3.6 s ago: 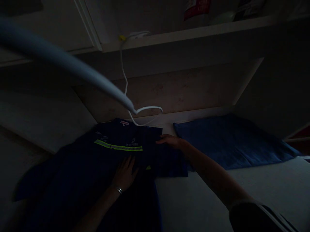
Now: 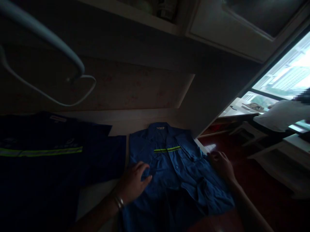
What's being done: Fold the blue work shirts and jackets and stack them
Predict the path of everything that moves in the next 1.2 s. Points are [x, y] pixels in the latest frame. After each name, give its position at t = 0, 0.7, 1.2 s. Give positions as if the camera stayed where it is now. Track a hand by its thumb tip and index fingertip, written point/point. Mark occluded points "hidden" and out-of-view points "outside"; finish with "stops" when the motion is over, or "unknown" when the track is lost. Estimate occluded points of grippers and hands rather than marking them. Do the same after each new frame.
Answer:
light blue short-sleeved work shirt: [177, 177] [166, 188] [167, 199]
left hand: [150, 178]/[150, 172] [115, 158]/[121, 161] [123, 178]/[122, 164]

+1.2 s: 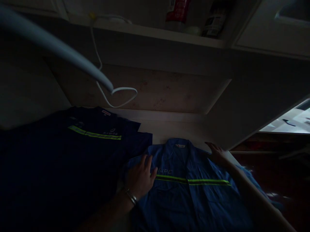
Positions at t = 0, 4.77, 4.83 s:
light blue short-sleeved work shirt: [191, 200] [83, 159] [83, 161]
right hand: [206, 153]/[205, 144] [139, 160]/[138, 151] [139, 160]/[138, 151]

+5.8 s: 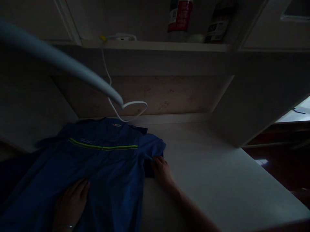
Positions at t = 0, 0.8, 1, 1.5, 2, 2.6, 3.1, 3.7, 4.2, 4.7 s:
light blue short-sleeved work shirt: [94, 180] [139, 188] [166, 184] [188, 176] [182, 174] [182, 173] [181, 165] [179, 171] [184, 176] [192, 182]
left hand: [90, 186]/[89, 181] [125, 184]/[127, 181] [132, 157]/[129, 149] [153, 142]/[145, 133] [122, 140]/[124, 138] [152, 149]/[149, 143] [142, 154]/[139, 147] [124, 145]/[122, 147] [123, 136]/[119, 128] [149, 136]/[152, 129]
right hand: [153, 162]/[150, 159] [196, 131]/[198, 131] unknown

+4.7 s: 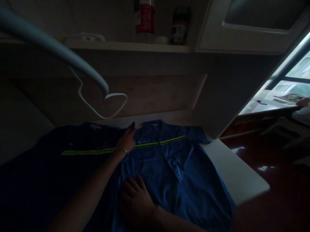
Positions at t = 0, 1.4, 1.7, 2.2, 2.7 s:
left hand: [134, 136]/[136, 129] [142, 148]/[141, 142] stops
right hand: [119, 207]/[118, 193] [207, 162]/[209, 159] [216, 165]/[218, 168] unknown

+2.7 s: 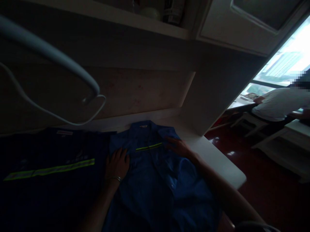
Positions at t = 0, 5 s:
light blue short-sleeved work shirt: [165, 180] [168, 138]
right hand: [169, 142]/[166, 135] [183, 117]/[184, 112]

